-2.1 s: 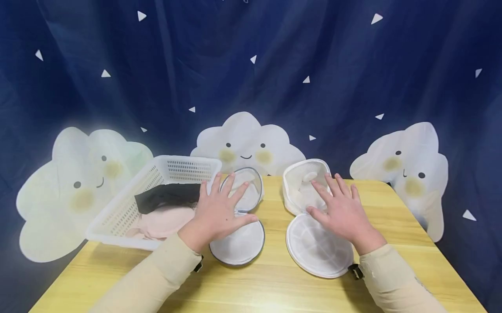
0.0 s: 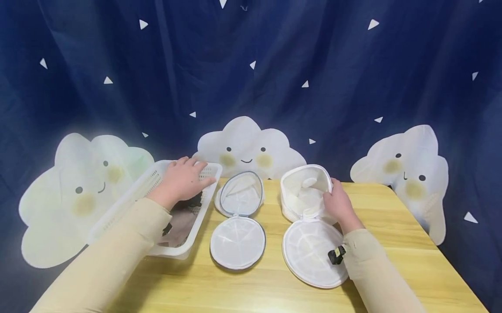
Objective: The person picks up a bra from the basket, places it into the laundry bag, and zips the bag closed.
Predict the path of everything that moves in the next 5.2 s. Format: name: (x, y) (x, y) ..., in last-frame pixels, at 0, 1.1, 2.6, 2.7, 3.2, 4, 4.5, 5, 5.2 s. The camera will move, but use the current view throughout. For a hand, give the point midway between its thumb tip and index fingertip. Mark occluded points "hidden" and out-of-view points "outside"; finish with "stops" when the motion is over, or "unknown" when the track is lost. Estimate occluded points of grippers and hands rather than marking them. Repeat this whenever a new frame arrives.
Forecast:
black bra: (188, 203) (188, 201) (193, 201) (194, 199) (195, 200) (195, 183) (210, 171) (237, 163) (250, 166)
white mesh laundry bag with white trim: (304, 203) (306, 208) (306, 210) (305, 211) (303, 211) stops
left hand: (207, 171) (190, 190) (186, 202) (187, 204) (184, 205) (186, 183) (200, 173) (228, 172) (240, 172)
right hand: (330, 184) (325, 190) (325, 197) (324, 196) (321, 197) stops

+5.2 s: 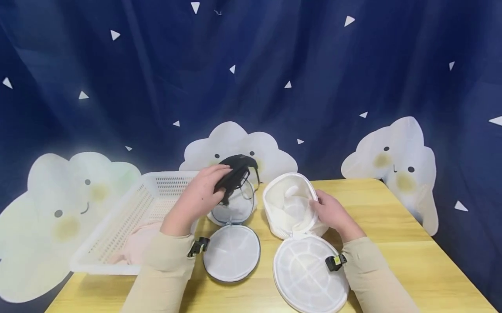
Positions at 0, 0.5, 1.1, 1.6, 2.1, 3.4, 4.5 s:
black bra: (236, 172) (273, 174) (298, 190) (302, 197) (302, 192) (300, 200) (300, 201)
white mesh laundry bag with white trim: (293, 216) (295, 216) (299, 226) (303, 226) (309, 222) (300, 221) (298, 217)
left hand: (226, 179) (264, 177) (293, 186) (299, 198) (303, 200) (291, 216) (275, 208)
right hand: (310, 197) (310, 197) (311, 199) (311, 197) (311, 196) (319, 192) (329, 186)

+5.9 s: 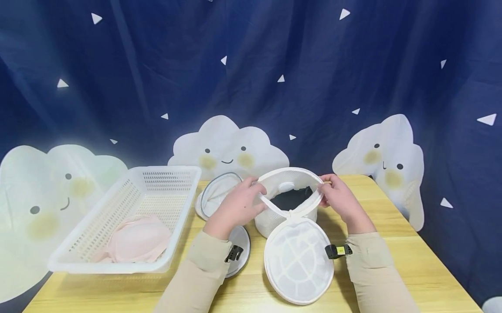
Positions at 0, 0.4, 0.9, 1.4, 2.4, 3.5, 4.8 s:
white mesh laundry bag with white trim: (291, 217) (291, 217) (291, 217) (292, 219) (292, 212) (286, 208) (285, 203)
left hand: (264, 200) (261, 201) (268, 222) (271, 239) (267, 219) (266, 202) (254, 177)
right hand: (319, 184) (320, 189) (321, 210) (317, 230) (316, 216) (317, 202) (316, 173)

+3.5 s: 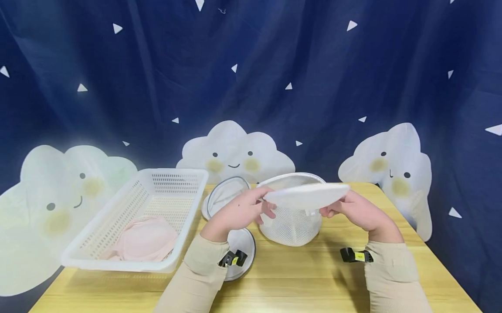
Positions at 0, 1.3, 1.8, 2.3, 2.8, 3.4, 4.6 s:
white mesh laundry bag with white trim: (292, 211) (291, 206) (291, 209) (290, 210) (289, 213) (292, 219) (290, 221)
left hand: (272, 205) (261, 180) (265, 189) (264, 190) (275, 205) (286, 219) (279, 211)
right hand: (323, 207) (322, 178) (321, 183) (320, 184) (298, 203) (296, 203) (292, 203)

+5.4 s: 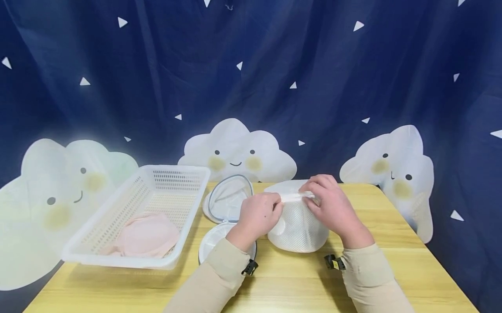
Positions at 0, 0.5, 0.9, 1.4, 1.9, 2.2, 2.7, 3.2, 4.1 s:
right hand: (304, 197) (300, 200) (296, 201) (290, 205) stops

